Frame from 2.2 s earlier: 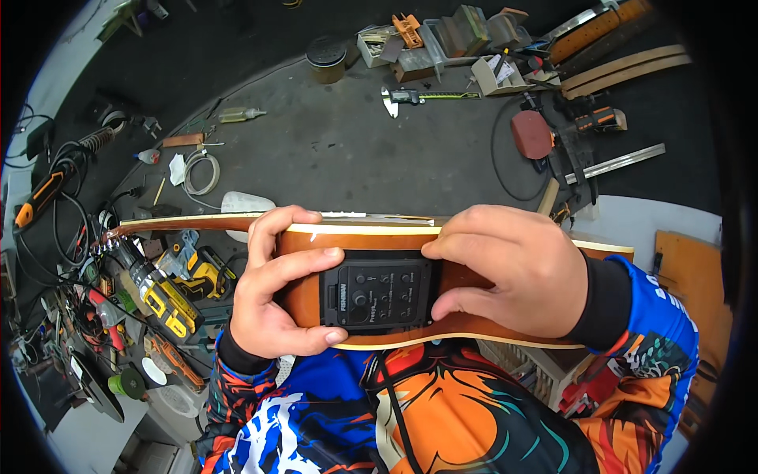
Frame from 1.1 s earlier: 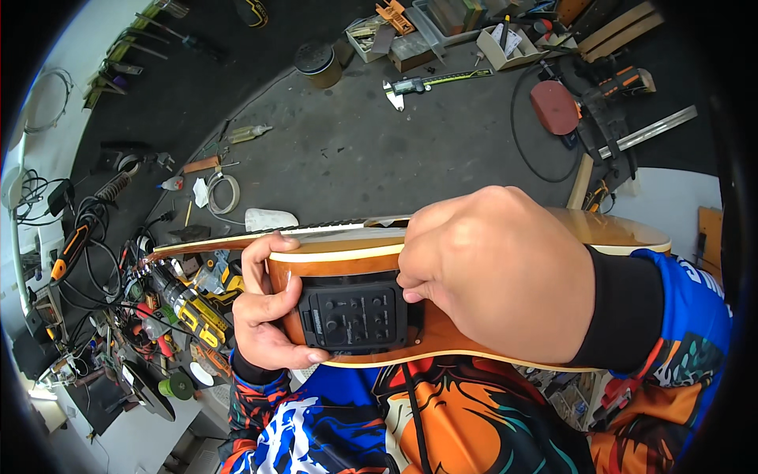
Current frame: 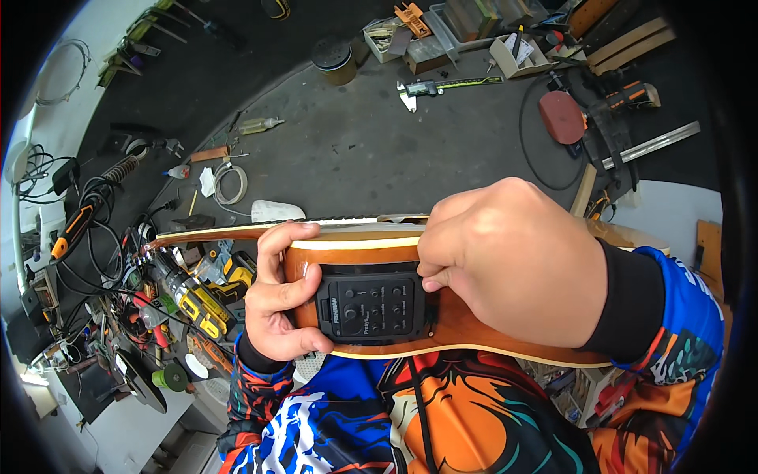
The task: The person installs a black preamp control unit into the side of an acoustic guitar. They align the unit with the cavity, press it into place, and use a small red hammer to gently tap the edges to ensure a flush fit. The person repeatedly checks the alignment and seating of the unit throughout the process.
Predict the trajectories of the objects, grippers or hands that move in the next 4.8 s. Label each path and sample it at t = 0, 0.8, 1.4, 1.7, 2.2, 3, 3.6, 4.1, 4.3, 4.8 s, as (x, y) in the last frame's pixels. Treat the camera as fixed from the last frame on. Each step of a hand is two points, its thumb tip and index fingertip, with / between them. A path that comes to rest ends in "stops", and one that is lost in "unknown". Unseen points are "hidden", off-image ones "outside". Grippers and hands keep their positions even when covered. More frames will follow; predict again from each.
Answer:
left hand: (330, 366)/(322, 274) (334, 370)/(327, 281) (331, 359)/(331, 262) (329, 371)/(322, 254) (327, 369)/(316, 263) stops

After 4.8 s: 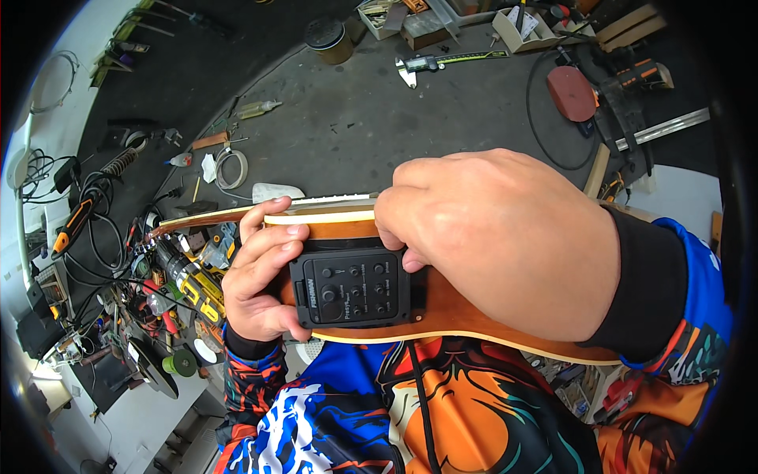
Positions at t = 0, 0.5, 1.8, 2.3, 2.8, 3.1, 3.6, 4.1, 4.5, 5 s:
brown acoustic guitar: (448, 290) (452, 279) (447, 316) (428, 322) (438, 324) (434, 326) (440, 325) (448, 326) (448, 320) (448, 319)
black preamp control unit: (353, 286) (353, 286) (356, 288) (362, 290) (368, 291) (365, 287) (373, 281) (366, 282) (361, 283) (362, 287)

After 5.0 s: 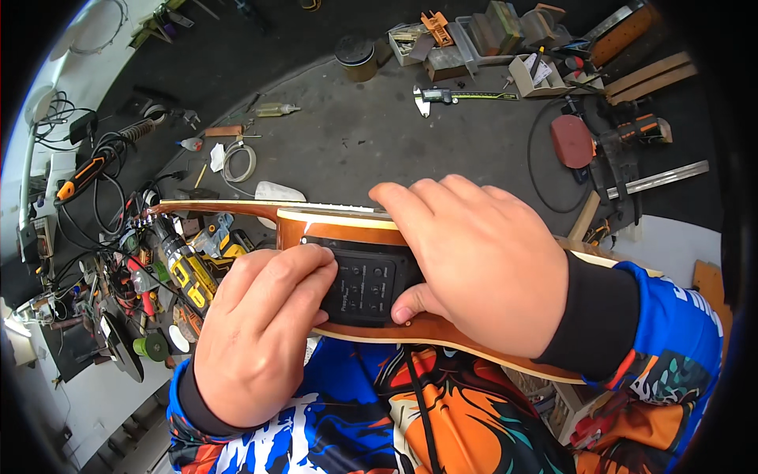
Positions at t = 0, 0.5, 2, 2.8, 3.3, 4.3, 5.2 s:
brown acoustic guitar: (436, 326) (457, 323) (436, 286) (437, 288) (438, 284) (434, 290) (420, 343)
black preamp control unit: (361, 287) (366, 272) (358, 285) (356, 285) (356, 281) (360, 278) (399, 267)
left hand: (307, 320)/(333, 269) (333, 333)/(390, 279) (417, 322)/(295, 271) (410, 317)/(302, 275) (408, 317)/(308, 272) (409, 309)/(318, 270) (443, 301)/(367, 259)
right hand: (408, 311)/(396, 204) (410, 298)/(394, 214) (361, 256)/(297, 259) (369, 252)/(295, 252) (368, 254)/(294, 249) (331, 224)/(287, 223) (378, 127)/(375, 117)

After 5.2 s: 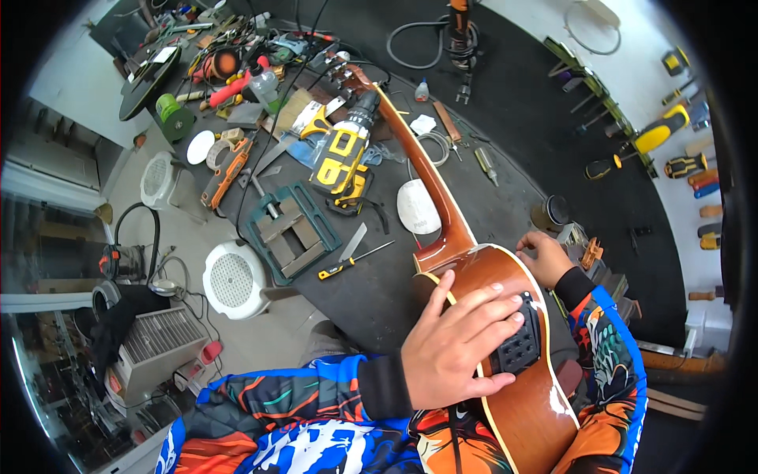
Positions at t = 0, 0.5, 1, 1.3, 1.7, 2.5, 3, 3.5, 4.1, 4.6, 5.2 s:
brown acoustic guitar: (523, 385) (527, 395) (513, 304) (504, 304) (542, 351) (550, 330) (489, 334) (500, 363) stops
small red hammer: hidden hidden hidden hidden hidden hidden hidden hidden (99, 73) (160, 42) (128, 95)
left hand: (504, 378)/(518, 321) (514, 386)/(530, 330) (528, 383)/(539, 338) (532, 378)/(536, 327) (522, 370)/(533, 308) (522, 353)/(536, 277) (263, 383)/(221, 326) (138, 284)/(129, 258) (95, 145)/(94, 134) (160, 50)/(164, 46) (183, 46)/(184, 46)
right hand: (519, 254)/(522, 247) (461, 196)/(458, 190) (363, 269)/(361, 265) (358, 279)/(356, 267) (473, 274)/(465, 241) (551, 467)/(572, 449) (205, 367)/(197, 345) (157, 266)/(158, 255) (172, 227)/(179, 223) (192, 221)/(200, 224) (163, 288)/(167, 295)

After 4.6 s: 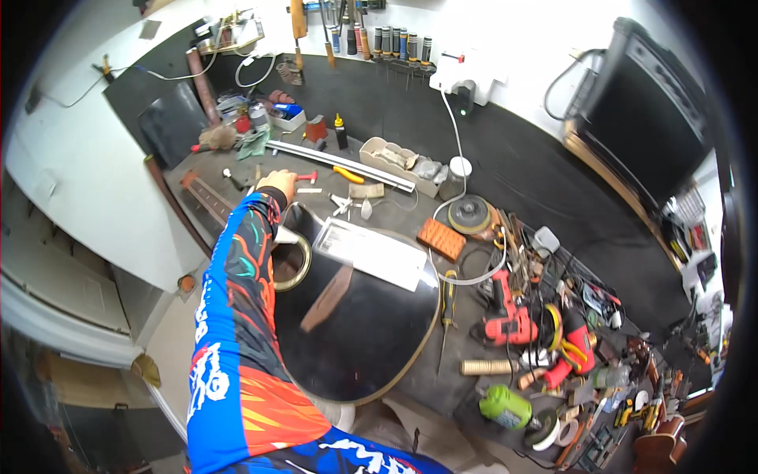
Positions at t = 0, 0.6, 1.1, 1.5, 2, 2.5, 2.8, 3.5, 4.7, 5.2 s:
small red hammer: (304, 178) (379, 371) outside hidden hidden hidden hidden hidden hidden (686, 410)
left hand: (289, 189)/(294, 181) (292, 173)/(289, 172) unknown

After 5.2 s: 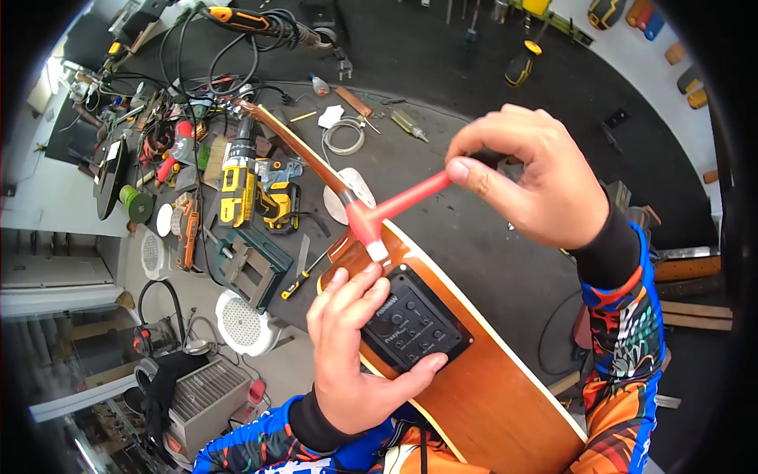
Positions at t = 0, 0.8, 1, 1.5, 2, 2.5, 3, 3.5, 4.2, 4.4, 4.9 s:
brown acoustic guitar: (468, 373) (480, 376) (479, 376) (481, 374) (480, 374) (479, 374) (480, 374) (480, 375) (487, 371) stops
black preamp control unit: (411, 325) (417, 323) (419, 321) (420, 321) (418, 321) (417, 322) (418, 322) (419, 321) (424, 321) stops
small red hammer: (403, 201) (422, 214) (424, 207) (425, 216) (422, 198) (422, 217) (425, 197) (423, 216) (421, 213) (423, 214) (420, 188)
right hand: (454, 167)/(461, 157) (466, 180)/(475, 170) (468, 180)/(476, 170) (468, 182)/(471, 167) (467, 177)/(468, 166) (463, 189)/(464, 177) (471, 176)/(472, 164) (466, 183)/(468, 171) (461, 185)/(464, 168) (462, 187)/(462, 170) (462, 173)/(463, 159)

